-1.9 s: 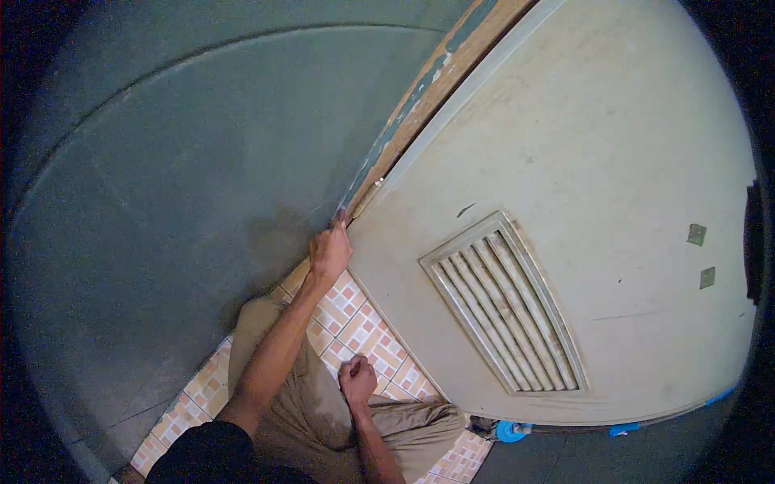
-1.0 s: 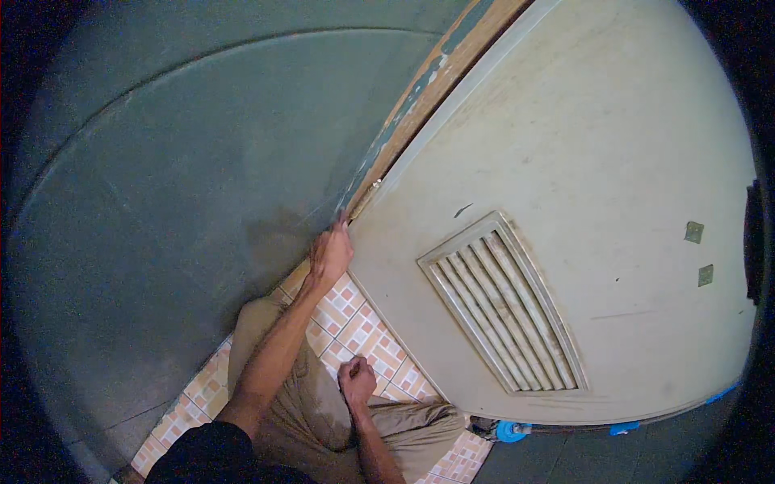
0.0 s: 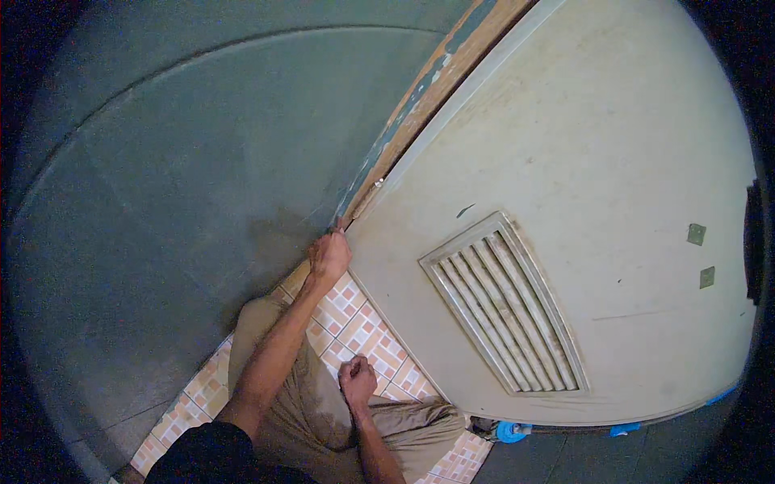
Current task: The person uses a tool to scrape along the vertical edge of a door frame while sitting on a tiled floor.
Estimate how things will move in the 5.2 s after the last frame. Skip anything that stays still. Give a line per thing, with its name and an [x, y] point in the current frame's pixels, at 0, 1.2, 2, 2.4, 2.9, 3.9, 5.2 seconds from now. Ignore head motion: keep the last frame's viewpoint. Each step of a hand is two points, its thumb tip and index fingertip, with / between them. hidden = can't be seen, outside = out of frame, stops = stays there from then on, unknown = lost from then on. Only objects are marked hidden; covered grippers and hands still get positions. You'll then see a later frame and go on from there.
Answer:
left hand: [341, 236]/[334, 221] [340, 232]/[333, 220] [348, 229]/[342, 212] [342, 231]/[336, 221] [337, 233]/[334, 234] [348, 228]/[342, 217] [340, 231]/[341, 239]
right hand: [348, 364]/[353, 365] [347, 363]/[353, 365] [349, 365]/[356, 365] [347, 364]/[354, 362] [346, 362]/[353, 362] [348, 364]/[354, 363] [402, 388]/[407, 382]

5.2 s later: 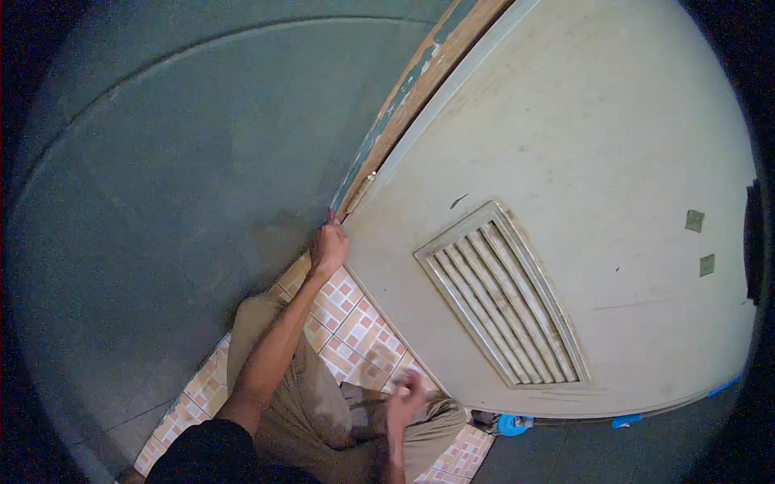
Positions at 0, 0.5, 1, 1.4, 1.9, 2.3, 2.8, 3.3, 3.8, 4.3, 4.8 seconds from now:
right hand: [403, 384]/[408, 377] [527, 428]/[518, 412] [503, 422]/[498, 408] [478, 425]/[480, 421] [369, 390]/[371, 378] [367, 369]/[366, 366] [342, 344]/[351, 321] [348, 343]/[355, 323] [348, 344]/[356, 324] unknown

